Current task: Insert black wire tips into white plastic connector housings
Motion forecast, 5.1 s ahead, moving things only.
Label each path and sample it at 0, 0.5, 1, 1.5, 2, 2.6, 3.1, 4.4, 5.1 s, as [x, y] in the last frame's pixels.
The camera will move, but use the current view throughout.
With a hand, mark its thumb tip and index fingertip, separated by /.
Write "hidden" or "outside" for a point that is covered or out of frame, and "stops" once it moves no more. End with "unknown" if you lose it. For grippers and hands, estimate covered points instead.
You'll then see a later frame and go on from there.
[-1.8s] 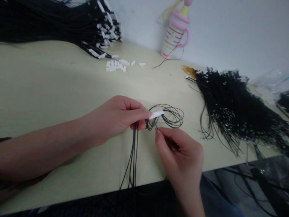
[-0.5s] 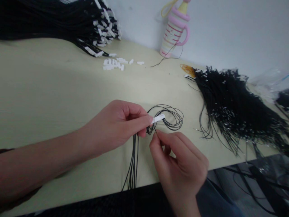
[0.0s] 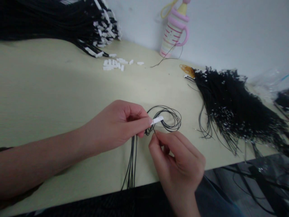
black wire harness with white connectors: [157, 121] [154, 92] [159, 129] [153, 111] [155, 120] [150, 112] [152, 111] stops
left hand: [152, 122]/[143, 134] [146, 92]/[138, 107] [153, 130]/[147, 138] [147, 117]/[142, 124] [149, 124]/[143, 131] [150, 113]/[145, 122] [148, 112]/[144, 123] stops
right hand: [157, 136]/[151, 139] [166, 136]/[162, 134] [185, 140]/[184, 127] [165, 139]/[164, 129] [165, 133]/[164, 128] [150, 156]/[150, 142] outside unknown

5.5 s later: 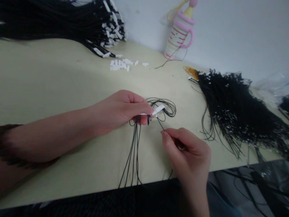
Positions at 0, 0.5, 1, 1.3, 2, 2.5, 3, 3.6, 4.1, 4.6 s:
black wire harness with white connectors: [158, 110] [161, 116] [162, 120] [162, 111] [161, 108] [166, 122] [165, 125] [164, 129] [159, 132] [153, 107]
left hand: [153, 113]/[148, 123] [157, 119]/[150, 128] [159, 124]/[152, 133] [157, 111]/[150, 124] [155, 109]/[145, 124] [159, 127]/[151, 135] [159, 130]/[151, 137] [157, 124]/[145, 135] [151, 134]/[144, 141] [151, 110]/[144, 121]
right hand: [165, 134]/[161, 139] [165, 135]/[160, 136] [164, 135]/[158, 138] [163, 138]/[157, 135] [164, 143]/[161, 144] [165, 141]/[162, 137] [164, 141]/[159, 141] [170, 136]/[167, 134] [192, 133]/[189, 125] [136, 148]/[133, 147]

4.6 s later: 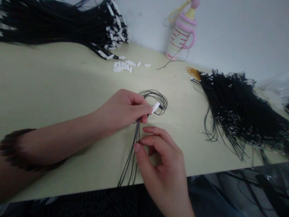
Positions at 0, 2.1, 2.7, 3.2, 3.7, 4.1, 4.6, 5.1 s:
black wire harness with white connectors: [155, 107] [155, 106] [158, 108] [157, 107] [158, 107] [161, 118] [160, 116] [152, 94]
right hand: [139, 147]/[136, 146] [275, 143]/outside [172, 136]/[168, 134] [173, 135]/[170, 135] [171, 133]/[167, 131] [167, 134]/[160, 130] [162, 131]/[153, 134] [158, 126]/[149, 133]

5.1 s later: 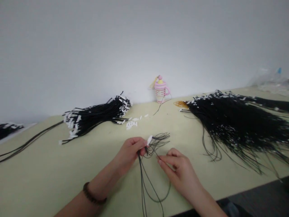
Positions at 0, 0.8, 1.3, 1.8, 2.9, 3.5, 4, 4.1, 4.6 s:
black wire harness with white connectors: [150, 141] [157, 153] [149, 145] [153, 149] [159, 152] [160, 152] [163, 156] stops
left hand: [148, 143]/[147, 151] [156, 158]/[152, 165] [150, 147]/[150, 154] [153, 151]/[153, 158] [157, 155]/[158, 161] [158, 155]/[157, 163] [161, 160]/[158, 169] stops
right hand: [160, 161]/[157, 169] [178, 163]/[177, 163] [189, 175]/[179, 179] unknown

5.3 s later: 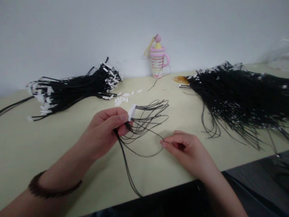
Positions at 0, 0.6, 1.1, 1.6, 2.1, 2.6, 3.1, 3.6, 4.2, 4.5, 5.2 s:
black wire harness with white connectors: [133, 115] [145, 122] [143, 121] [138, 119] [140, 120] [146, 125] [148, 127] [153, 129] [149, 124] [134, 123] [153, 136]
left hand: [134, 119]/[132, 128] [143, 127]/[138, 136] [144, 124]/[143, 131] [139, 120]/[140, 126] [141, 122]/[142, 127] [146, 128]/[145, 135] [148, 129]/[145, 140] [151, 133]/[148, 146] [147, 127]/[144, 138] [132, 127]/[130, 134] [150, 142]/[145, 150]
right hand: [163, 143]/[161, 148] [184, 131]/[180, 126] [143, 159]/[138, 166] [192, 155]/[183, 150] [218, 122]/[215, 117] [158, 142]/[153, 147] [159, 141]/[154, 145] [160, 142]/[155, 146] [159, 141]/[152, 139] [162, 148]/[160, 154] [195, 129]/[190, 117]

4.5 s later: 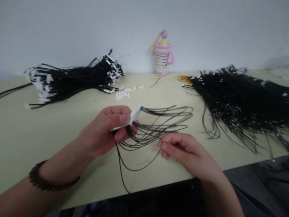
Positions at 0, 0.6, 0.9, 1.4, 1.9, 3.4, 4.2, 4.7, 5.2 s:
black wire harness with white connectors: [136, 118] [154, 133] [147, 121] [140, 116] [143, 117] [149, 121] [154, 123] [156, 128] [156, 127]
left hand: [135, 121]/[132, 128] [150, 138]/[144, 146] [146, 126]/[142, 134] [142, 118]/[140, 125] [144, 119]/[142, 126] [149, 123]/[147, 131] [151, 127]/[148, 137] [153, 134]/[151, 143] [154, 132]/[151, 142]
right hand: [162, 145]/[160, 150] [196, 129]/[192, 117] [134, 169]/[129, 159] [222, 134]/[220, 126] unknown

